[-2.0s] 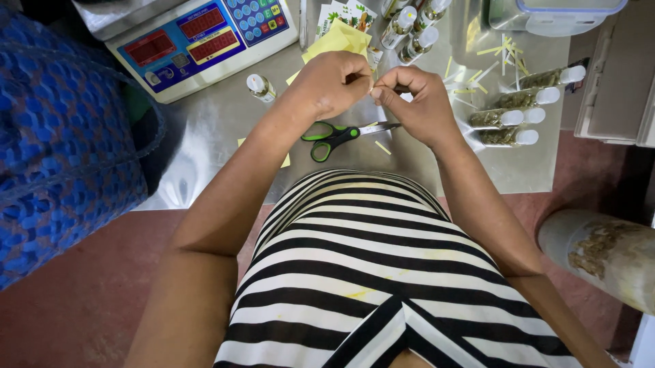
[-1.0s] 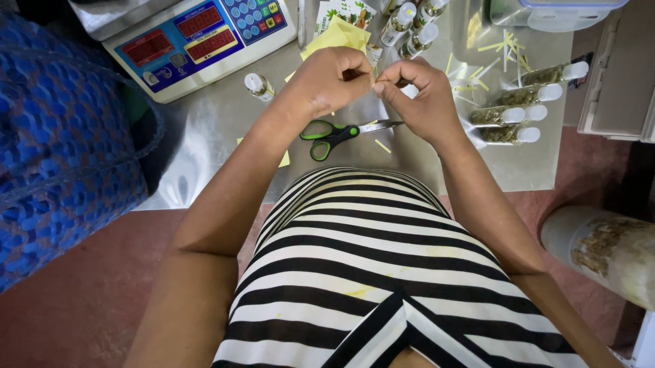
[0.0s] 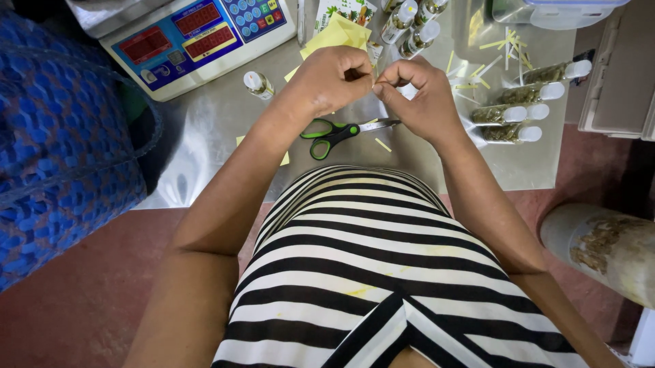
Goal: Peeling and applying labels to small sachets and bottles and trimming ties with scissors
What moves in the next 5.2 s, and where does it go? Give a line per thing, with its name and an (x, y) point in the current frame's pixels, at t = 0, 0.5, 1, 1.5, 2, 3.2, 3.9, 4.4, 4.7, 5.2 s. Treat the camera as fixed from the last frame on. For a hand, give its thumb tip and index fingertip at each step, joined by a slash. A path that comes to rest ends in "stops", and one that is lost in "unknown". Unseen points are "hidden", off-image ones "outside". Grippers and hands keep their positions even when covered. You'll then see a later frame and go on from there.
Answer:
narrow white sticker strip: (375, 83) (374, 84) (371, 81) (373, 82) (379, 82) (376, 81) (373, 88) (407, 82) (396, 97) (417, 81)
yellow backing paper strip: hidden hidden hidden hidden hidden hidden hidden (353, 121) (353, 138) (353, 138)
left hand: (367, 83)/(362, 89) (364, 84)/(361, 89) (366, 81)/(363, 85) (370, 79)/(369, 84) (375, 78)/(370, 84) (371, 76)/(371, 83) (372, 78)/(373, 87) (344, 108)/(340, 111) (392, 106)/(384, 99) (412, 82)/(410, 84)
right hand: (377, 87)/(385, 94) (377, 89)/(382, 95) (372, 81)/(376, 83) (377, 81)/(378, 83) (379, 81)/(386, 82) (375, 80)/(380, 81) (376, 84)/(376, 87) (413, 78)/(417, 84) (406, 93)/(409, 98) (416, 96)/(426, 85)

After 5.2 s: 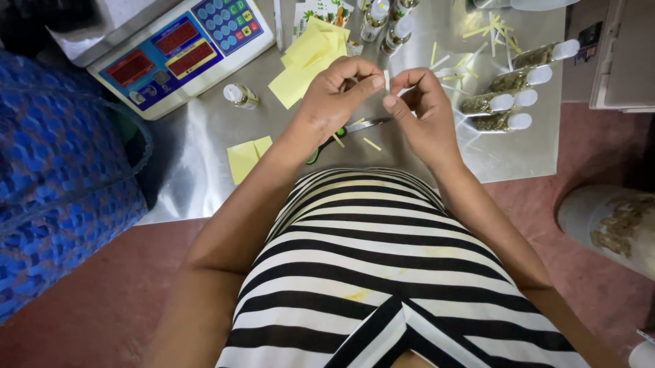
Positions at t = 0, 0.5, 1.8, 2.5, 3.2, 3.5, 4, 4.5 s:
small white-capped labelled bottle: (397, 34) (397, 34) (376, 79) (382, 90) (372, 87) (370, 88) (362, 88) (355, 95)
narrow white sticker strip: (387, 81) (404, 76) (406, 78) (415, 90) (401, 92) (399, 94) (398, 91) (383, 92)
left hand: (382, 82)/(381, 84) (399, 79)/(399, 82) (364, 78)/(390, 69) (377, 93)/(384, 72) (377, 94)/(379, 72) (376, 82)/(373, 80) (357, 77)/(358, 72) (336, 80)/(339, 76)
right hand: (387, 96)/(396, 83) (408, 87)/(410, 89) (413, 86)/(416, 90) (421, 98)/(420, 104) (406, 100)/(409, 104) (405, 100)/(408, 105) (403, 97)/(405, 102) (386, 98)/(387, 99)

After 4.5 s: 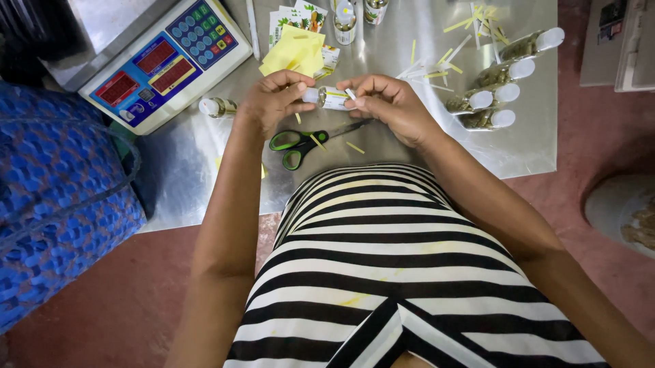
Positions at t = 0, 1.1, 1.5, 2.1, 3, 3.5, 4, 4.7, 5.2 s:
small white-capped labelled bottle: (329, 98) (340, 79) (339, 79) (337, 80) stops
narrow white sticker strip: (351, 95) (359, 70) (344, 76) (339, 78) stops
left hand: (308, 84)/(312, 80) (333, 67)/(331, 74) (331, 68)/(329, 74) (331, 68)/(329, 76) (345, 80)/(330, 79) (335, 74)/(327, 82) stops
right hand: (354, 101)/(357, 102) (363, 79)/(364, 79) (352, 82)/(352, 85) (345, 82)/(346, 85) stops

